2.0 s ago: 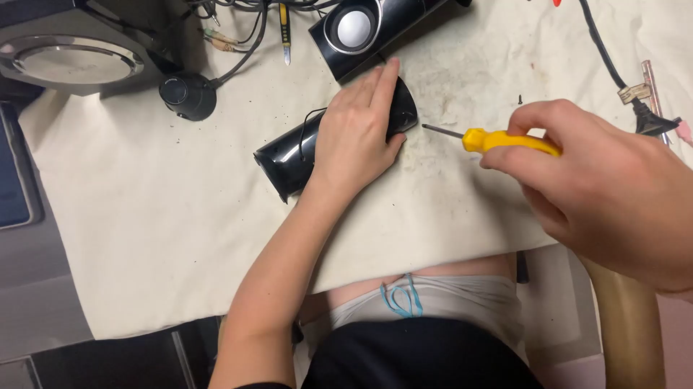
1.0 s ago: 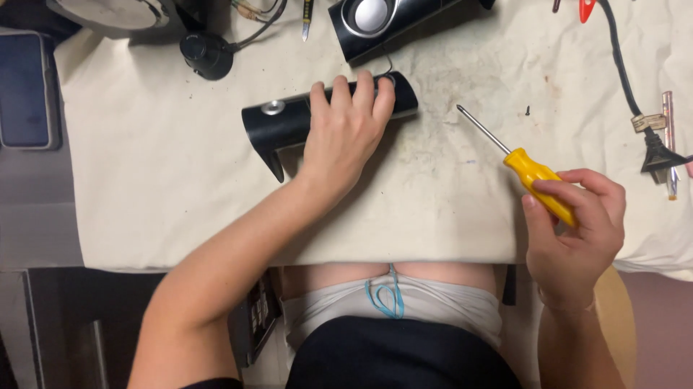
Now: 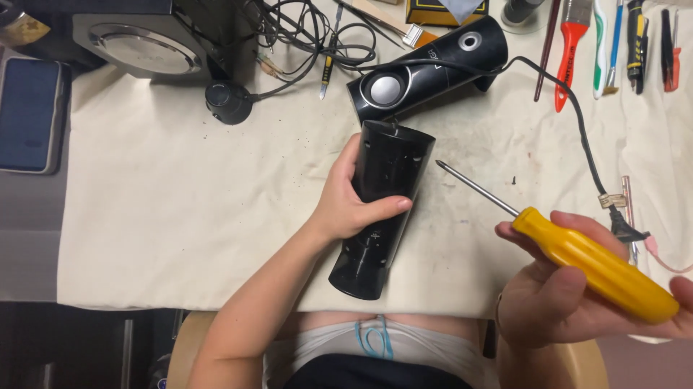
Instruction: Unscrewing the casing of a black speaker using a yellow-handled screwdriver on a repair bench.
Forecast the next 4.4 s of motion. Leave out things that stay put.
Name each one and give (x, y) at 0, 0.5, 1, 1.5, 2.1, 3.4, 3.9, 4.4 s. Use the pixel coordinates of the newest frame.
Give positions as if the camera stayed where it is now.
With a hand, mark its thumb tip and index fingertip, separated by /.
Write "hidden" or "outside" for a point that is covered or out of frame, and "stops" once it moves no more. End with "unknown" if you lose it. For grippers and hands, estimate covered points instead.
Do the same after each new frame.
black speaker: (381, 205) (370, 203) (370, 200) (368, 200) (365, 194) (363, 197) (365, 204) (364, 204)
yellow-handled screwdriver: (539, 230) (525, 257) (505, 240) (517, 255) (479, 309) (470, 304) (492, 275) (470, 264)
left hand: (408, 200)/(391, 140) (397, 205)/(372, 139) (397, 196)/(370, 140) (395, 196)/(366, 140) (391, 190)/(348, 130) (390, 192)/(345, 138) (393, 202)/(350, 148) (394, 202)/(352, 155)
right hand: (589, 263)/(667, 277) (583, 318)/(567, 266) (563, 250)/(507, 249) (555, 252)/(545, 270) (462, 296)/(506, 309) (475, 370)/(501, 320) (506, 268)/(496, 322) (515, 330)/(519, 275)

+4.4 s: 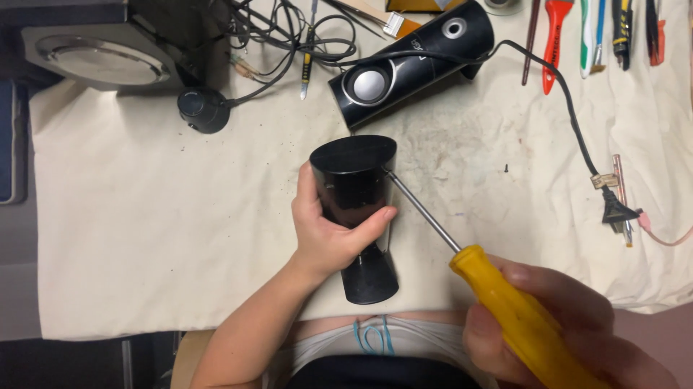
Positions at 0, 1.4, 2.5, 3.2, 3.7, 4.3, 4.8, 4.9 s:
black speaker: (360, 214) (360, 217) (367, 231) stops
yellow-handled screwdriver: (476, 271) (477, 258) (484, 200) (485, 225) (494, 227) (481, 220) (482, 210) (478, 210)
left hand: (390, 209)/(342, 163) (391, 211)/(342, 160) (402, 222)/(379, 177) (407, 225)/(388, 151) (405, 224)/(388, 156) (402, 224)/(398, 157) (401, 220)/(407, 164) (399, 221)/(408, 165)
right hand: (527, 337)/(530, 283) (498, 332)/(500, 255) (491, 218)/(538, 203) (530, 235)/(508, 220) (505, 230)/(494, 241) (510, 233)/(498, 218) (545, 217)/(531, 221) (514, 219)/(517, 207)

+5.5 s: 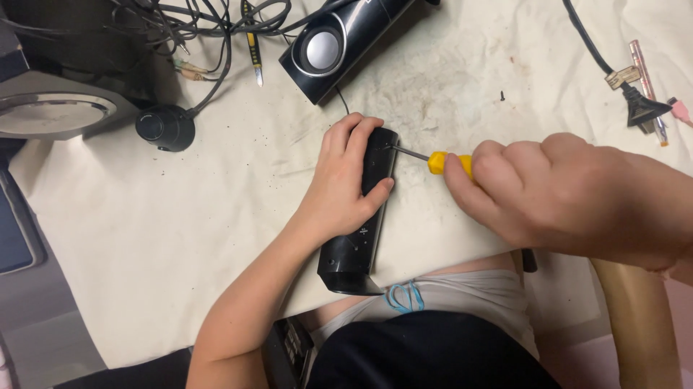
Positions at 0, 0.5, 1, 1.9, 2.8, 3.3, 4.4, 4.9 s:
black speaker: (362, 210) (359, 211) (349, 213) (348, 214) (343, 206) stops
yellow-handled screwdriver: (449, 164) (460, 149) (444, 155) (448, 161) (442, 165) (443, 162) (468, 160) (438, 152)
left hand: (388, 183)/(381, 124) (387, 186)/(382, 128) (401, 159)/(396, 157) (393, 155)/(378, 159) (385, 172)/(379, 119) (381, 170)/(378, 119) (382, 172)/(381, 122) (386, 174)/(385, 122)
right hand: (481, 164)/(477, 162) (461, 140)/(479, 183) (442, 134)/(479, 91) (481, 147)/(494, 162) (523, 153)/(498, 163) (457, 186)/(466, 162) (487, 170)/(486, 146) (457, 160)/(454, 154)

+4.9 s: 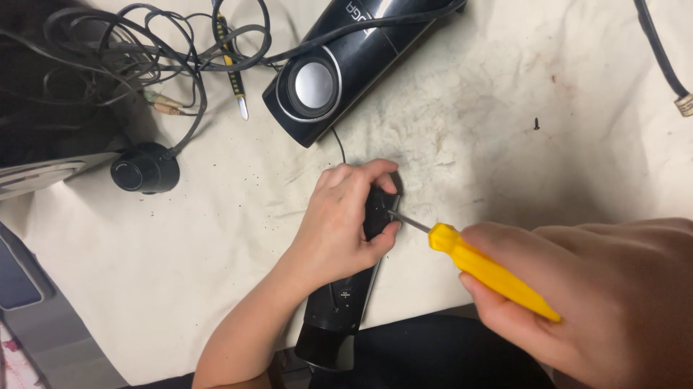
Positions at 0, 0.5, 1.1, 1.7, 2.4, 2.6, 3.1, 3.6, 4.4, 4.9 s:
black speaker: (349, 272) (353, 280) (355, 284) (360, 281) (359, 282) (357, 286) (356, 282) (351, 283) (352, 278) (355, 237)
yellow-handled screwdriver: (457, 247) (429, 257) (463, 261) (462, 239) (435, 260) (438, 254) (446, 277) (450, 253) (557, 322) (530, 297)
left hand: (395, 227)/(394, 173) (398, 230)/(404, 174) (398, 233)/(403, 190) (402, 231)/(400, 192) (404, 232)/(394, 189) (406, 226)/(407, 221) (406, 221)/(408, 205) (397, 225)/(401, 213) (365, 247)/(323, 215) (383, 299)/(379, 309)
right hand: (481, 261)/(477, 255) (458, 286)/(449, 262) (472, 296)/(501, 280) (523, 260)/(504, 244) (443, 290)/(506, 297) (441, 273)/(486, 294) (507, 310)/(496, 279) (462, 282)/(555, 266) (670, 379)/outside (626, 338)/(654, 293)

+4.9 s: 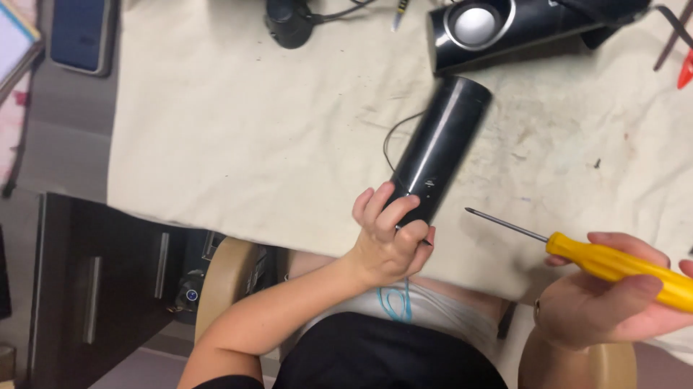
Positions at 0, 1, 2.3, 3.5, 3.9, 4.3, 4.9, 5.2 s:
black speaker: (435, 160) (417, 135) (412, 134) (431, 140) (430, 134) (436, 128) (449, 129) (450, 129)
yellow-handled screwdriver: (574, 250) (422, 160) (387, 144) (437, 222) (441, 226) (440, 228) (453, 228) (455, 227)
left hand: (423, 227)/(421, 230) (372, 151)/(370, 80) (369, 155)/(372, 86) (386, 197)/(369, 120) (394, 208)/(365, 130) (405, 219)/(375, 140) (416, 218)/(390, 138) (417, 216)/(388, 137)
right hand: (661, 276)/(680, 265) (456, 166)/(506, 159) (394, 160)/(414, 119) (456, 251)/(465, 231) (454, 255)/(467, 233) (447, 256)/(459, 237) (467, 259)/(468, 232) (494, 267)/(461, 236)

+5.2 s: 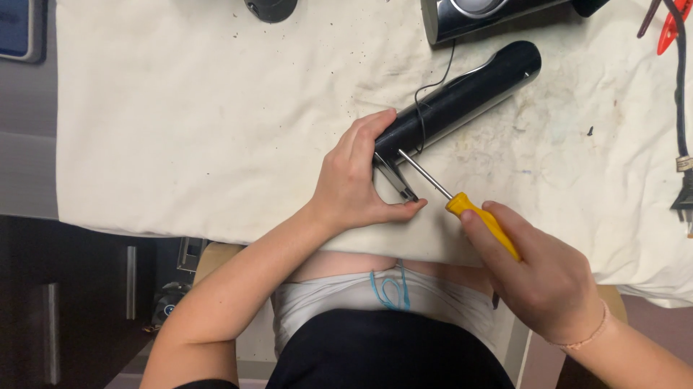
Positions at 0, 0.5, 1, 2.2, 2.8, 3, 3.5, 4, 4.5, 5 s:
black speaker: (458, 103) (462, 100) (455, 99) (459, 98) (461, 96) (460, 93) (465, 96) (450, 107) (461, 122) (454, 136)
yellow-handled screwdriver: (463, 207) (465, 206) (459, 206) (458, 212) (461, 204) (459, 201) (466, 201) (549, 169) (470, 191) (534, 233)
left hand: (424, 199)/(391, 115) (427, 197)/(394, 117) (423, 193)/(389, 115) (429, 194)/(395, 117) (428, 191)/(397, 117) (428, 189)/(395, 115) (431, 192)/(401, 118) (393, 169)/(371, 98) (411, 194)/(399, 124) (407, 203)/(445, 180)
right hand: (506, 245)/(473, 216) (484, 221)/(490, 213) (485, 237)/(490, 223) (467, 235)/(470, 213) (482, 215)/(463, 197) (466, 225)/(467, 202) (496, 202)/(461, 199) (515, 220)/(519, 181) (410, 193)/(443, 199) (450, 229)/(491, 236)

